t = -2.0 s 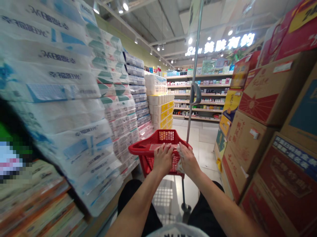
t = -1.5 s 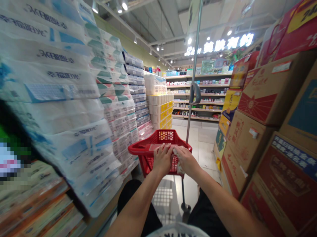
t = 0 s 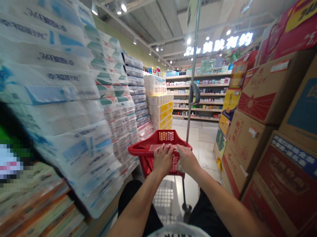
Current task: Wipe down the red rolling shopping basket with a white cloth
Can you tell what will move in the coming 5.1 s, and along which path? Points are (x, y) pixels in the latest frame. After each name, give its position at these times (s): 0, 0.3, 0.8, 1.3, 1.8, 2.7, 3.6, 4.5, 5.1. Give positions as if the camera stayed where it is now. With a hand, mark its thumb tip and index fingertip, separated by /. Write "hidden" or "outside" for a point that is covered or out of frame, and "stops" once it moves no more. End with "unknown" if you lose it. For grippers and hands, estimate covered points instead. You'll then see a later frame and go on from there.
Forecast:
white cloth: (179, 163) (178, 164) (180, 165) (180, 165) (179, 165) (184, 164) (185, 161) (182, 163) (168, 157)
right hand: (182, 156)/(175, 146) (179, 155)/(173, 147) (183, 156)/(177, 147) (181, 156)/(175, 147) (182, 156)/(177, 147) (186, 157)/(181, 148) (186, 150)/(183, 143) (184, 153)/(181, 147) (170, 158)/(166, 149)

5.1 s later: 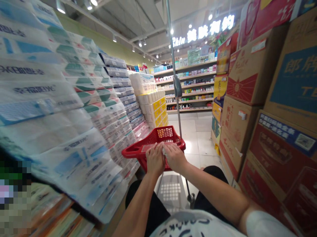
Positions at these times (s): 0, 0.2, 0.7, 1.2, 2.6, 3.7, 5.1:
white cloth: (165, 153) (171, 155) (178, 156) (182, 154) (173, 153) (181, 157) (176, 157)
right hand: (166, 154)/(161, 146) (173, 155)/(166, 146) (180, 154)/(175, 145) (184, 144)/(180, 140) (173, 153)/(169, 145) (179, 150)/(175, 144) (176, 152)/(171, 146)

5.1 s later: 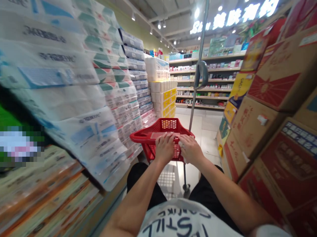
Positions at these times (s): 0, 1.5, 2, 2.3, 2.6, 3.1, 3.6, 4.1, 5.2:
red rolling shopping basket: (165, 136) (173, 131) (179, 132) (181, 133) (182, 133) (180, 133) (179, 130) (180, 122) (186, 124)
white cloth: (182, 149) (177, 151) (181, 149) (183, 147) (179, 148) (173, 143) (172, 141) (174, 136) (180, 136)
left hand: (174, 143)/(176, 136) (168, 137)/(171, 136) (176, 138)/(177, 140) (176, 140)/(176, 142) (170, 140)/(172, 143) (169, 138)/(170, 141) (167, 134)/(169, 137) (169, 131)/(171, 133) (174, 129)/(176, 131)
right hand: (183, 144)/(179, 138) (176, 147)/(172, 139) (182, 145)/(178, 136) (183, 144)/(180, 136) (177, 147)/(173, 139) (174, 146)/(171, 138) (174, 142)/(169, 134) (174, 136)/(173, 130) (180, 134)/(178, 128)

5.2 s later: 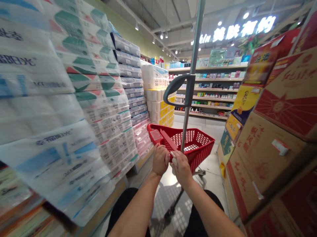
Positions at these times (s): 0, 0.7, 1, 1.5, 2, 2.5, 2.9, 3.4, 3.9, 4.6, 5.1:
red rolling shopping basket: (183, 147) (180, 154) (179, 154) (178, 155) (179, 157) (178, 158) (178, 160) (175, 164) (171, 165) (171, 166) (171, 170)
white cloth: (174, 163) (162, 168) (160, 168) (159, 160) (164, 162) (161, 162) (161, 166) (152, 175) (149, 182) (150, 189) (152, 186)
left hand: (167, 153)/(170, 155) (154, 155)/(159, 157) (155, 155)/(158, 158) (155, 156)/(159, 158) (155, 157)/(159, 160) (154, 159)/(158, 161) (153, 159)/(158, 162) (144, 162)/(149, 164) (147, 170)/(149, 167) (147, 173)/(151, 169) (146, 171)/(150, 170)
right hand: (175, 160)/(172, 152) (164, 163)/(159, 156) (161, 171)/(158, 160) (163, 159)/(160, 151) (170, 165)/(164, 153) (165, 170)/(156, 161) (162, 170)/(156, 166) (153, 175)/(147, 166) (151, 176)/(144, 164) (146, 190)/(139, 189) (150, 170)/(148, 174)

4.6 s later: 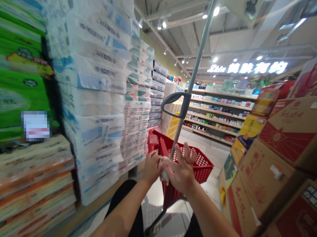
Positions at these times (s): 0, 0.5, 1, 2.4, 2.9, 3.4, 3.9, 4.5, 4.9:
red rolling shopping basket: (180, 161) (181, 162) (180, 162) (183, 168) (182, 166) (179, 164) (182, 165) (184, 166) (185, 167)
white cloth: (164, 170) (164, 170) (161, 162) (158, 159) (163, 143) (166, 145) (172, 141) (175, 136) (171, 137)
left hand: (161, 161)/(164, 160) (161, 160)/(163, 161) (157, 152)/(159, 154) (160, 157)/(157, 152) (159, 141)/(159, 131) (167, 134)/(166, 130) (173, 130)/(170, 123) (174, 136)/(173, 122) (171, 138)/(178, 134)
right hand: (166, 165)/(163, 162) (167, 156)/(165, 159) (165, 152)/(165, 156) (175, 169)/(173, 162) (171, 168)/(172, 167) (164, 172)/(164, 158) (168, 175)/(167, 159) (171, 176)/(170, 160) (172, 176)/(170, 160)

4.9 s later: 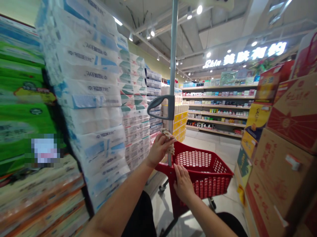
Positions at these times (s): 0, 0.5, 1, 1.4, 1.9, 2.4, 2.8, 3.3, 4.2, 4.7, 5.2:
white cloth: (169, 142) (169, 139) (172, 135) (173, 133) (171, 151) (171, 158) (170, 166) (170, 170) (169, 171) (169, 169) (168, 166)
left hand: (170, 143)/(176, 137) (172, 142)/(176, 137) (174, 137)/(178, 131) (174, 133)/(178, 129) (172, 150)/(176, 147) (172, 155)/(176, 153) (172, 164)/(176, 162) (172, 167)/(176, 166) (170, 167)/(174, 165) (168, 169)/(173, 167) (168, 166)/(173, 164)
right hand: (179, 181)/(174, 165) (178, 181)/(175, 165) (179, 182)/(175, 165) (179, 182)/(176, 166) (179, 181)/(176, 166) (179, 182)/(176, 166) (179, 182)/(176, 166) (177, 178)/(176, 166) (177, 176)/(177, 165) (177, 170)/(175, 165) (177, 179)/(172, 168)

